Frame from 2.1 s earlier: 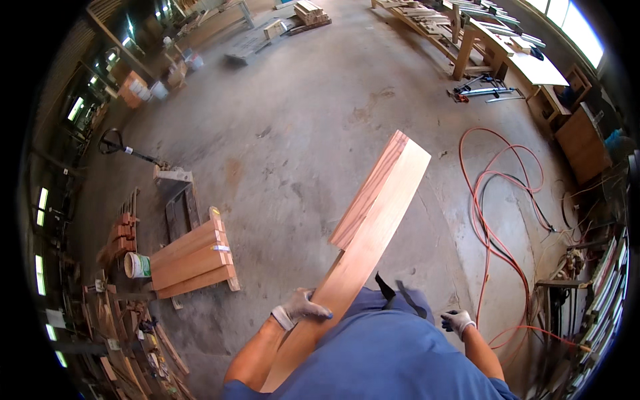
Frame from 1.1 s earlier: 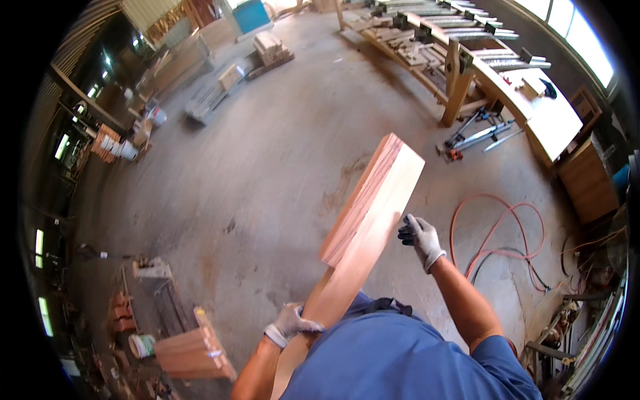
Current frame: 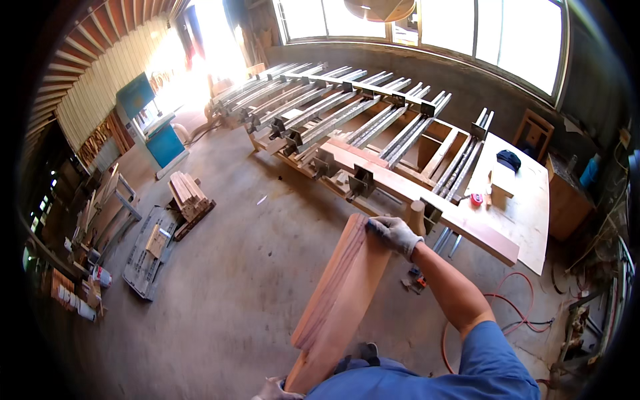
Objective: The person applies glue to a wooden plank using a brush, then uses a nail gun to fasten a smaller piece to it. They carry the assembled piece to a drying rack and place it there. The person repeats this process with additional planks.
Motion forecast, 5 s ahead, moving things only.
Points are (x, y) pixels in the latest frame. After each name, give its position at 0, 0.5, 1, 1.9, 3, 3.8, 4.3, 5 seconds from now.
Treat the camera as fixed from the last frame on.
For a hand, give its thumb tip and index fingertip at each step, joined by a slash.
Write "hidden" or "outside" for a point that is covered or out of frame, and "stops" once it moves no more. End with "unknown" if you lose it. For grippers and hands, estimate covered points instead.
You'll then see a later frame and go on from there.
long plank with attached short piece: (322, 348) (318, 207) (369, 67) (407, 167) stops
left hand: (306, 395)/(300, 379) (296, 257)/(297, 252) (353, 43)/(361, 41) (419, 163)/(423, 172) (342, 152)/(338, 156) (336, 151)/(337, 155) (335, 153)/(337, 154) (334, 149)/(333, 157)
right hand: (371, 224)/(369, 224) (406, 103)/(409, 103) (366, 91)/(385, 71) (448, 193)/(454, 170) (455, 212)/(458, 191) (448, 207)/(452, 182) (435, 198)/(440, 179) (409, 183)/(419, 167)

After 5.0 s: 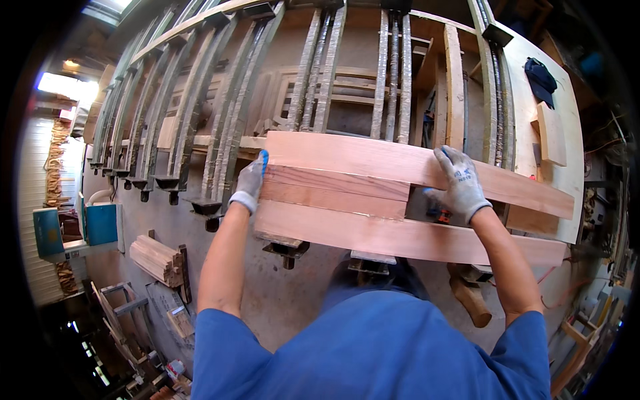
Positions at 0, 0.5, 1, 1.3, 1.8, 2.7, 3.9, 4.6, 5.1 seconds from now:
long plank with attached short piece: (418, 168) (417, 167) (418, 171) (405, 169) (403, 170) (406, 164) (439, 164) stops
left hand: (262, 154)/(268, 159) (269, 147)/(270, 160) (269, 147)/(271, 157) (258, 146)/(262, 156) (254, 148)/(256, 160) (258, 145)/(256, 160) (439, 337)/(449, 330) (548, 205)/(540, 181) (524, 116)/(501, 101)
right hand: (432, 190)/(439, 150) (407, 176)/(420, 141) (406, 178)/(423, 144) (395, 175)/(413, 143) (420, 241)/(431, 215) (488, 272)/(496, 268) (401, 358)/(394, 356) (418, 356)/(410, 359) (468, 334)/(460, 337)

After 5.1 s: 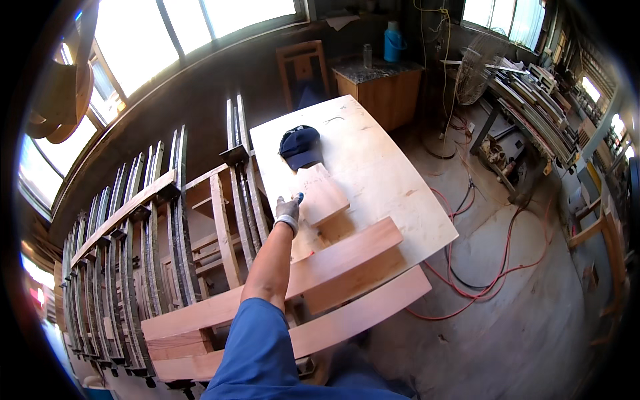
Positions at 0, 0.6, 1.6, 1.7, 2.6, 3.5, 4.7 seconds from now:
wide pale wooden block: (320, 195) (365, 173) (546, 253) (546, 253) hidden hidden hidden
left hand: (300, 193)/(282, 197) (350, 176)/(338, 178) (522, 352)/(518, 355) (537, 361)/(534, 362) (577, 309)/(573, 313) (597, 284)/(595, 286) (610, 228)/(608, 226)
right hand: (432, 384)/(428, 390) (436, 389)/(432, 394) (538, 362)/(541, 359) (552, 355)/(562, 348) (496, 398)/outside (564, 351)/(560, 355) (595, 299)/(594, 300)

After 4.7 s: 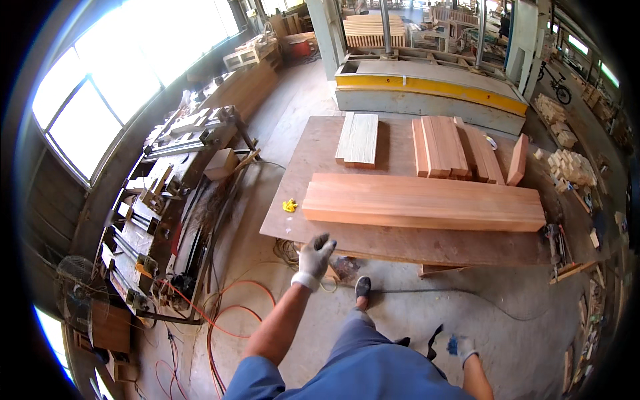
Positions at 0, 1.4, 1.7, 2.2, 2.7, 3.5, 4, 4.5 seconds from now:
short wood piece with glued edge: (345, 137) (328, 131) (382, 114) (526, 245) (520, 235) (507, 228) (513, 239) (514, 236)
long reddish wooden plank: (425, 218) (425, 218) (425, 218) (425, 218) (425, 218) (468, 228) (458, 236) (470, 231)
left hand: (333, 242)/(327, 237) (316, 153)/(313, 156) (358, 161)/(357, 161) (472, 273)/(469, 262) (500, 250)/(510, 232) (473, 272)/(469, 248) (480, 260)/(487, 241) (478, 257)/(487, 235)
right hand: (454, 334)/(451, 338) (448, 352)/(445, 362) (471, 277)/(466, 284) (523, 256)/(514, 251) (518, 241)/(504, 244) (527, 241)/(531, 235) (516, 265)/(519, 255) (517, 268)/(519, 257)

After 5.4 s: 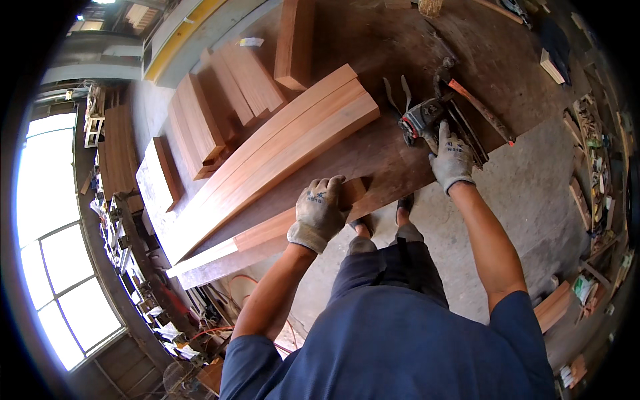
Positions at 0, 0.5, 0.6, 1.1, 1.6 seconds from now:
pneumatic nail gun: (432, 124) (439, 156) (425, 164) (402, 178) (396, 179)
left hand: (347, 207)/(341, 176) (354, 198)/(352, 173) stops
right hand: (433, 155)/(444, 122) (444, 187)/(438, 167) (430, 188)/(422, 166) (417, 211)/(407, 189) (415, 201)/(412, 190)

